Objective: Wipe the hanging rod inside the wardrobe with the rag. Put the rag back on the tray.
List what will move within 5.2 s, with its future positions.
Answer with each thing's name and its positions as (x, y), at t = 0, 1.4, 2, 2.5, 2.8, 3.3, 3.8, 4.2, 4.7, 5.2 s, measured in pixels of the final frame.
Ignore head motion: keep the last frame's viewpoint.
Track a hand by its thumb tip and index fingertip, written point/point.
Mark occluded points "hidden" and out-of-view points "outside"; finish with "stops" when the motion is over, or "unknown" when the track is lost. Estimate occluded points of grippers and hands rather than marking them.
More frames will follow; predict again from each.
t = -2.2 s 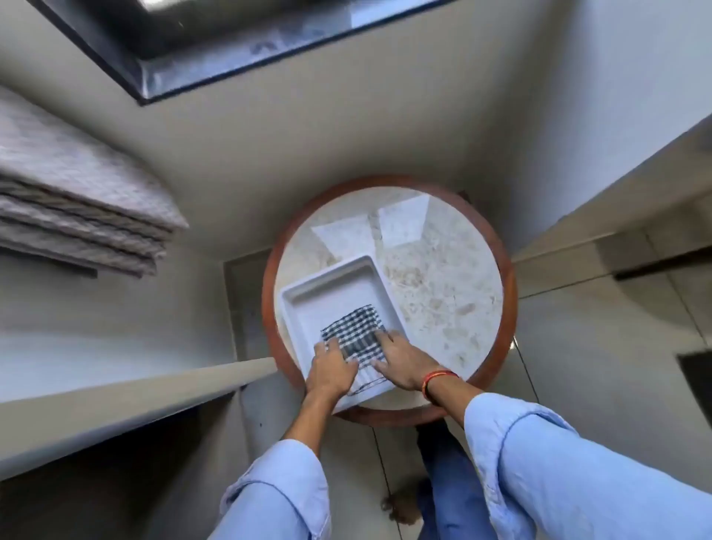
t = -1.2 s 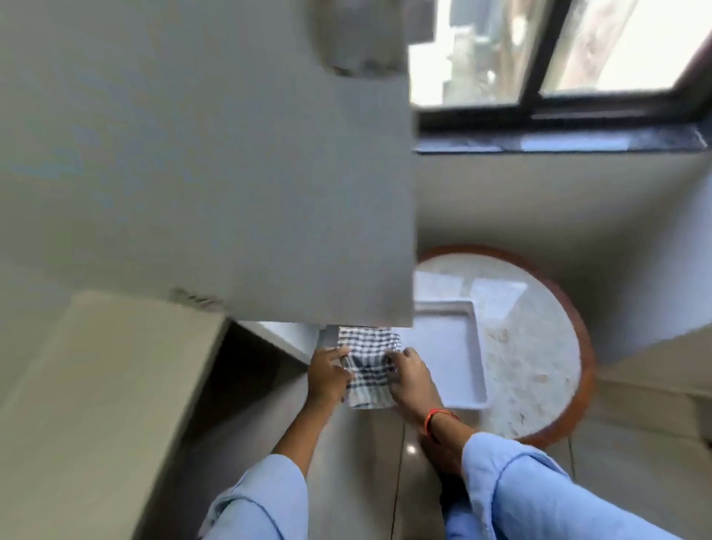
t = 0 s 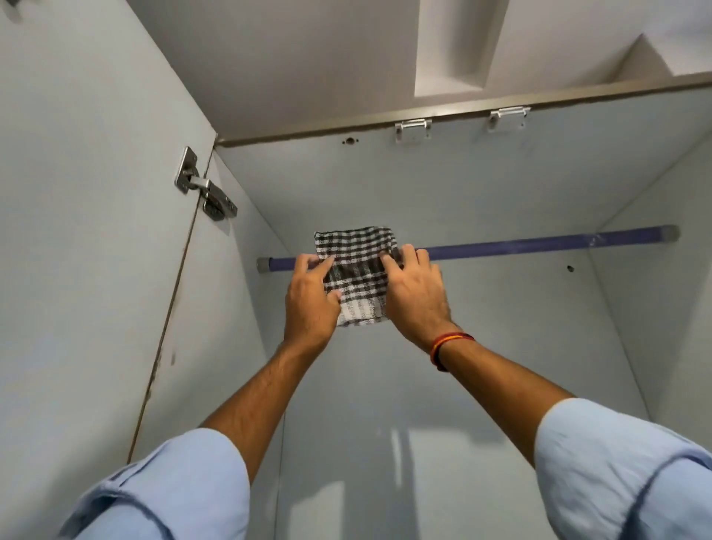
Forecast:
black and white checkered rag: (357, 274) (369, 274) (481, 263) (642, 253) (567, 257) (652, 253) (658, 275) outside hidden hidden
left hand: (336, 291)/(327, 255) (309, 305)/(308, 252) (364, 293)/(357, 241) (444, 298)/(435, 242) (442, 303)/(436, 243) (436, 309)/(438, 247) (467, 300)/(457, 238) outside unknown
right hand: (390, 285)/(384, 255) (351, 291)/(351, 251) (445, 276)/(460, 237) (606, 264)/(619, 228) (539, 261)/(535, 235) (637, 257)/(625, 231) (647, 272)/(669, 264) outside unknown

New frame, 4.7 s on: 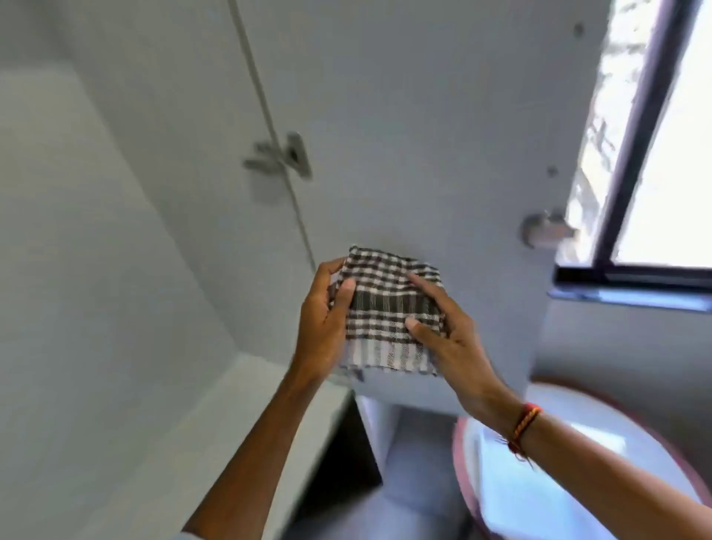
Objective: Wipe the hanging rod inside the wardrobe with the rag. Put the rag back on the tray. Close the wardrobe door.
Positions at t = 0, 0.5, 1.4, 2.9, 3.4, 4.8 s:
black and white checkered rag: (388, 310) (564, 503) (551, 485) hidden hidden hidden
wardrobe door with keyhole lock: (434, 178) (434, 178) (434, 178) (434, 178) (220, 49) outside
left hand: (353, 282)/(356, 269) (541, 504)/(545, 476) (538, 502)/(529, 469) (483, 269)/(434, 165) unknown
right hand: (409, 327)/(409, 281) (598, 535)/(577, 481) (579, 520)/(564, 481) (579, 156)/outside (242, 279)/outside outside

